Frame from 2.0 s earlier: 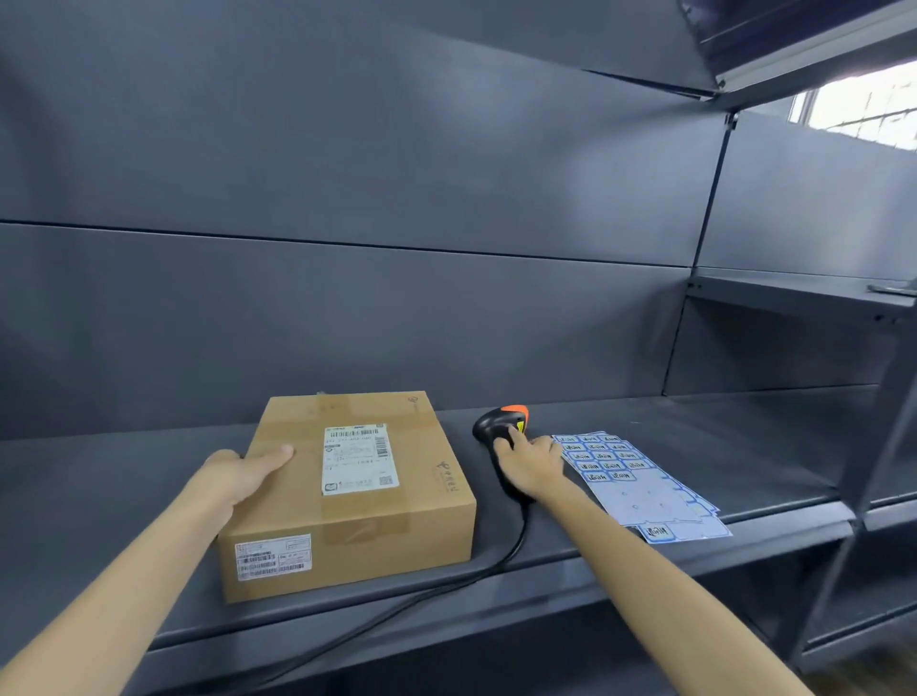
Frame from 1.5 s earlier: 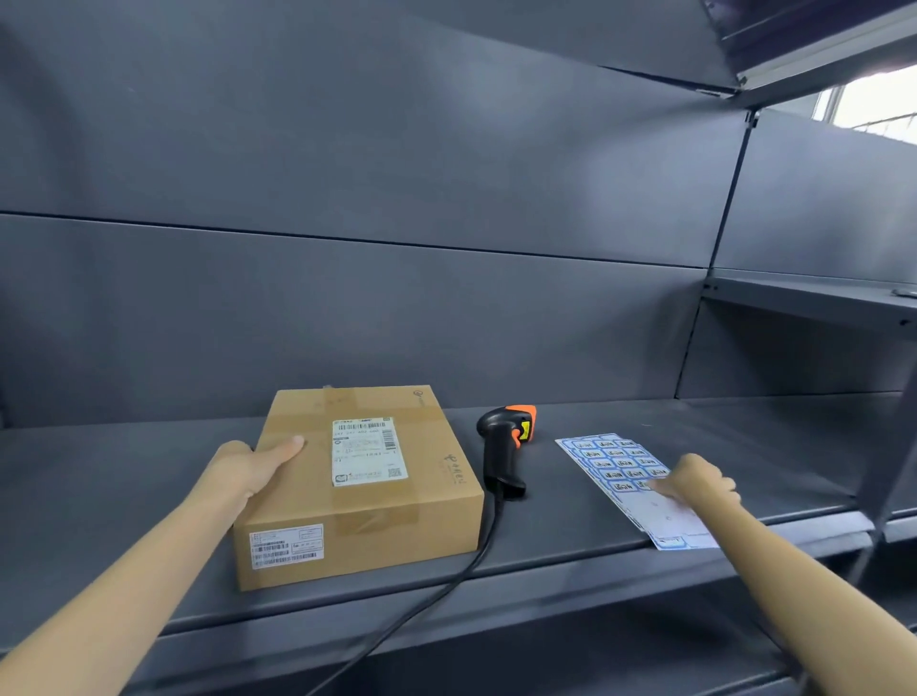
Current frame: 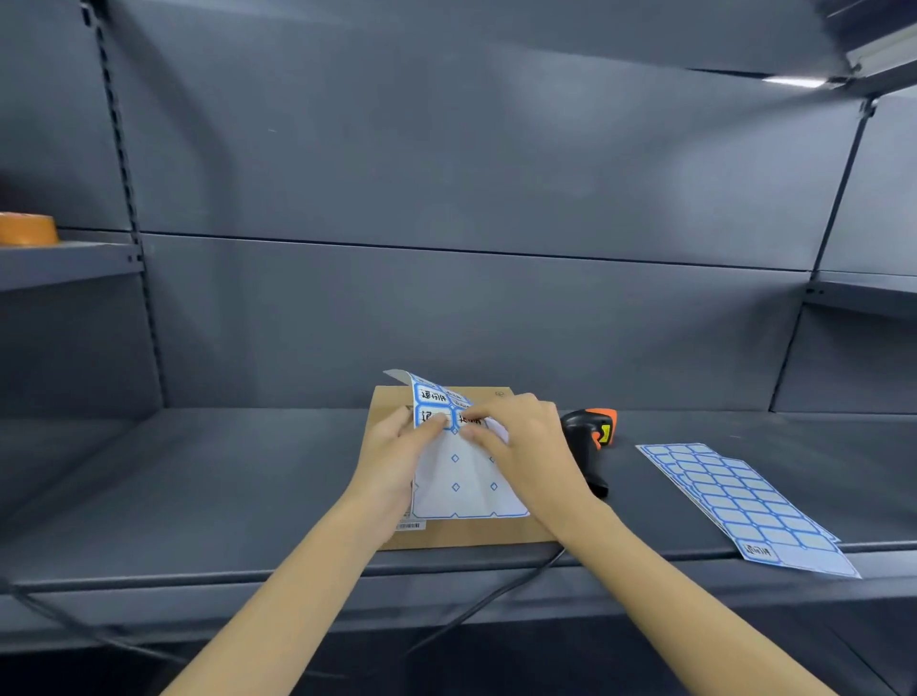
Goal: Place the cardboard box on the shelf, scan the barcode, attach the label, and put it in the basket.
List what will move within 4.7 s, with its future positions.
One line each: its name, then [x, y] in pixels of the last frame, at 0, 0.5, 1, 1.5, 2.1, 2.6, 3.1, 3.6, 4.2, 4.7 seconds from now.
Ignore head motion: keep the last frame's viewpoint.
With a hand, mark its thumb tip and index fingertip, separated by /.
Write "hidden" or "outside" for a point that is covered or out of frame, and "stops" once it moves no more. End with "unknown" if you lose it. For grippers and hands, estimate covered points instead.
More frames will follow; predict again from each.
cardboard box: [458, 528] [458, 528] [458, 528] [458, 528] [458, 528] [458, 528] [470, 464] [472, 424] outside outside
sheet of handwritten labels: [458, 456] [459, 450] [444, 452] [346, 409] [376, 393] [658, 426] [716, 492] stops
small blue-bordered label sticker: [471, 419] [477, 418] [472, 412] [490, 425] [474, 447] [474, 447] [474, 447] [485, 449] outside outside
left hand: [443, 417]/[453, 409] [439, 421]/[450, 408] [422, 424]/[433, 404] [324, 399]/[324, 366] [355, 379]/[353, 348] [404, 415]/[342, 415] [407, 443]/[390, 457] [403, 464]/[364, 424] [783, 601]/[762, 513] outside
right hand: [469, 423]/[461, 417] [483, 415]/[475, 423] [485, 415]/[472, 422] [484, 418]/[488, 426] [496, 376]/[479, 392] [684, 424]/[688, 414] [751, 495]/[769, 480] [547, 419]/[522, 430] outside outside

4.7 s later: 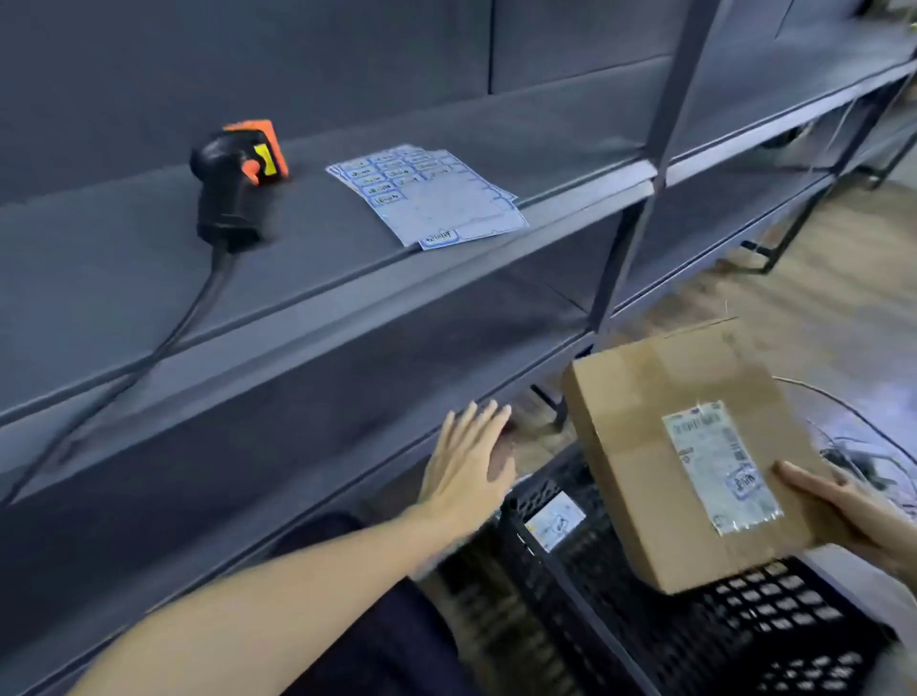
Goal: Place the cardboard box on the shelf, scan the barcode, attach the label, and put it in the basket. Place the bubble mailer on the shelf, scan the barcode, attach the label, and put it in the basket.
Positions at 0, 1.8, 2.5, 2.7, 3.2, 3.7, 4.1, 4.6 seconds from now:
cardboard box: [695, 456] [624, 582] [601, 517] hidden hidden hidden hidden hidden
left hand: [511, 448]/[507, 396] [499, 496]/[492, 454] [555, 381]/[556, 326] [524, 289]/[525, 228] outside outside outside outside
right hand: [775, 430]/[766, 423] [611, 595]/[619, 580] [606, 374]/[614, 352] [588, 259]/[596, 237] [134, 142]/[161, 105] outside unknown

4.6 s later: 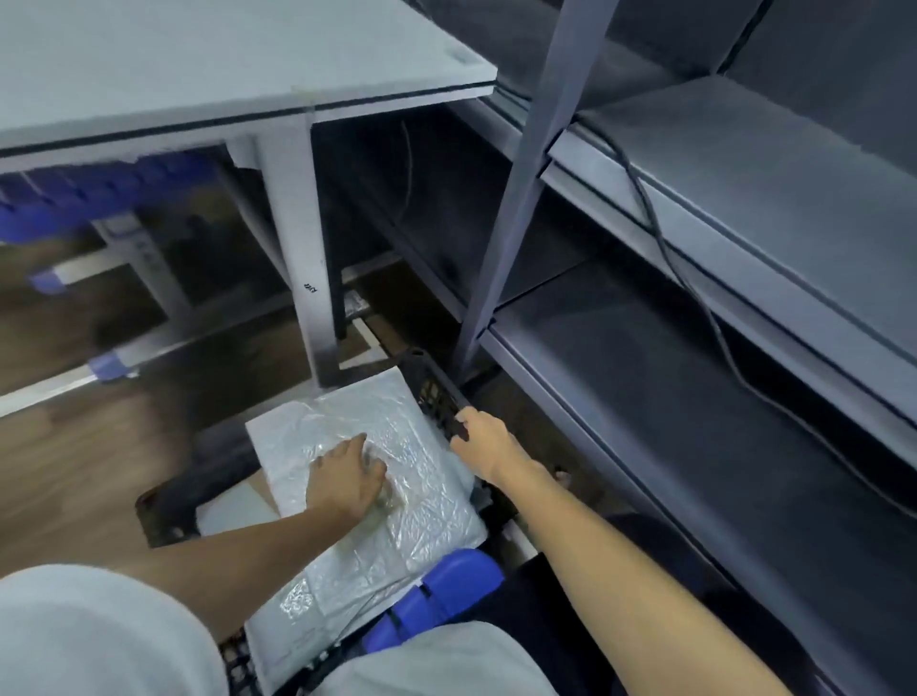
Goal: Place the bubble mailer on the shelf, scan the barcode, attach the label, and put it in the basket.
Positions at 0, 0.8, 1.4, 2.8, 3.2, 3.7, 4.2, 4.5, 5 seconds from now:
white bubble mailer: [370, 488] [363, 487] [371, 466] outside outside outside hidden outside outside
left hand: [376, 455]/[363, 433] [345, 487]/[271, 504] [319, 459]/[304, 438] outside outside outside outside outside outside
right hand: [455, 438]/[461, 421] [440, 469]/[447, 452] [453, 451]/[455, 424] outside outside unknown

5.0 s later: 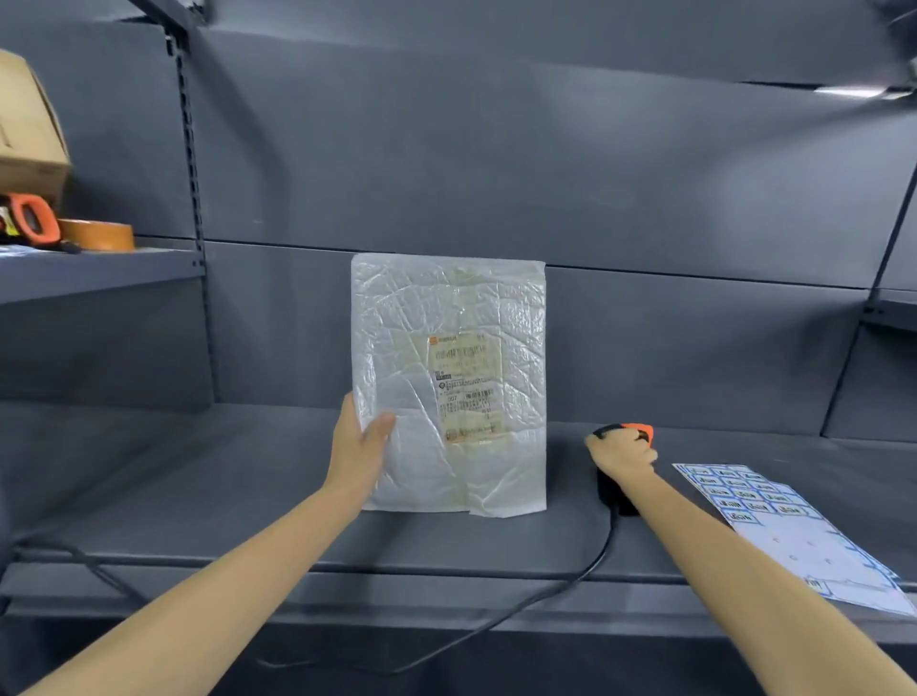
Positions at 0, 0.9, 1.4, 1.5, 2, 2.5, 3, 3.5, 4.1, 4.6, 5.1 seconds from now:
black and orange barcode scanner: [619, 466] [544, 415] [518, 422] [520, 422] [606, 424] [605, 459] stops
sheet of handwritten labels: [781, 527] [781, 527] [781, 527] [781, 527] [781, 527] [781, 527] [761, 517] [814, 533] [795, 520] [621, 422] [491, 508]
white bubble mailer: [451, 385] [450, 396] [451, 394] [452, 396] [471, 492] stops
small blue-bordered label sticker: hidden hidden hidden hidden hidden hidden hidden hidden [759, 527] [566, 414] [463, 472]
left hand: [392, 409]/[379, 385] [397, 414]/[393, 395] [398, 412]/[395, 392] [398, 413]/[395, 393] [413, 450]/[409, 443] [400, 479]/[378, 450] [401, 480]/[380, 456] [373, 451]/[372, 444] [383, 446]/[391, 436] [478, 416]/[480, 424] [445, 435]/[462, 436]
right hand: [589, 441]/[629, 441] [522, 421]/[527, 411] [494, 434]/[501, 417] [495, 433]/[502, 418] [586, 430]/[592, 427] [595, 479]/[612, 466] [765, 500]/[778, 492] [792, 527]/[851, 537] [800, 526]/[847, 522] [619, 407]/[639, 401] [495, 466]/[512, 412]

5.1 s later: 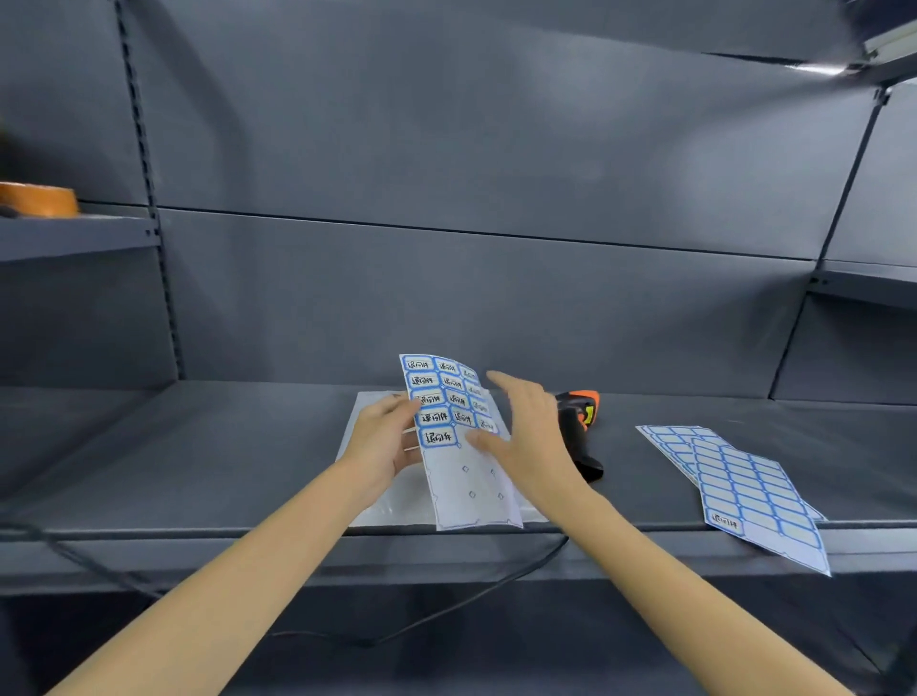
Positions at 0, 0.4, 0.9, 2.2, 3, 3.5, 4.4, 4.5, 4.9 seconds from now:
sheet of handwritten labels: [460, 442] [450, 443] [448, 446] [329, 439] [553, 397] [758, 494] [685, 458] stops
white bubble mailer: [408, 481] [408, 481] [408, 481] [408, 481] [408, 481] [408, 481] [457, 442] [464, 437] [497, 391]
small blue-bordered label sticker: [437, 436] [440, 436] [440, 438] [456, 446] [455, 446] [455, 446] [463, 442] [468, 439] [511, 395]
left hand: [419, 402]/[435, 402] [419, 403]/[433, 402] [410, 403]/[421, 401] [270, 407]/[285, 397] [402, 375]/[406, 378] [387, 438]/[342, 429] [370, 432]/[367, 411] [374, 420]/[376, 397] [407, 376]/[398, 357]
right hand: [468, 430]/[484, 377] [434, 445]/[433, 430] [439, 439]/[437, 444] [459, 443]/[456, 452] [571, 381]/[570, 378] [778, 489]/[801, 503] [711, 453]/[717, 459] [699, 449]/[710, 450] [678, 428]/[688, 408]

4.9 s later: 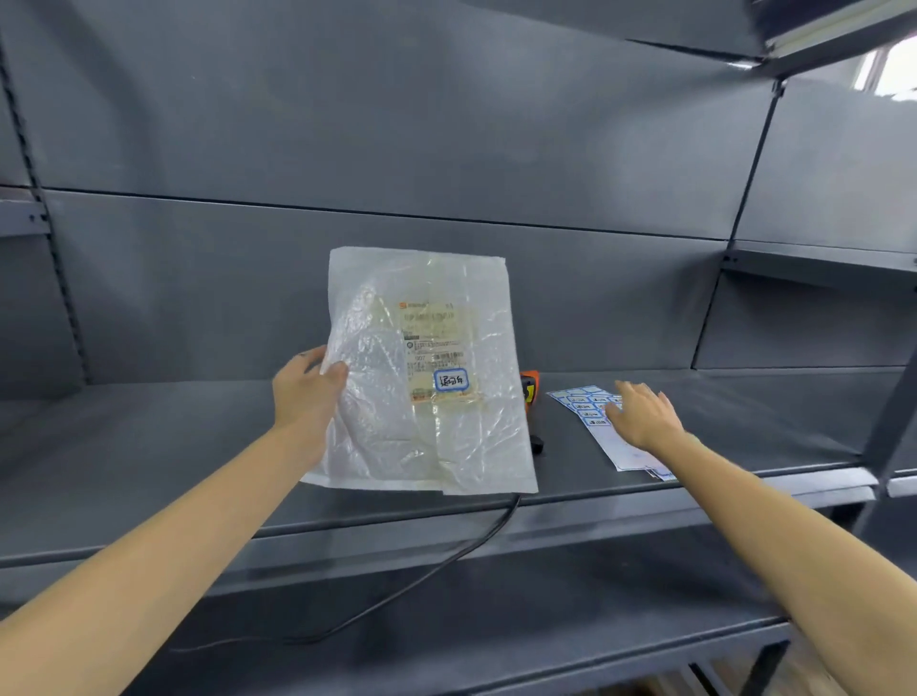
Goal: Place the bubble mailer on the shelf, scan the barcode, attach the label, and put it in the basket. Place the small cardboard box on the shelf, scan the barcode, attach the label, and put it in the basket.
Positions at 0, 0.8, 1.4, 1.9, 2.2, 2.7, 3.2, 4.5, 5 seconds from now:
white bubble mailer: [424, 373] [823, 506] outside outside outside outside outside hidden hidden
small blue-bordered label sticker: [450, 379] [835, 544] outside outside outside outside hidden hidden hidden
left hand: [342, 365]/[332, 346] [700, 467]/[698, 442] outside outside outside outside outside [567, 423]/[559, 395] [250, 407]/[237, 379]
right hand: [610, 400]/[619, 382] outside outside outside outside outside outside [623, 409]/[637, 399] [311, 385]/[326, 366]

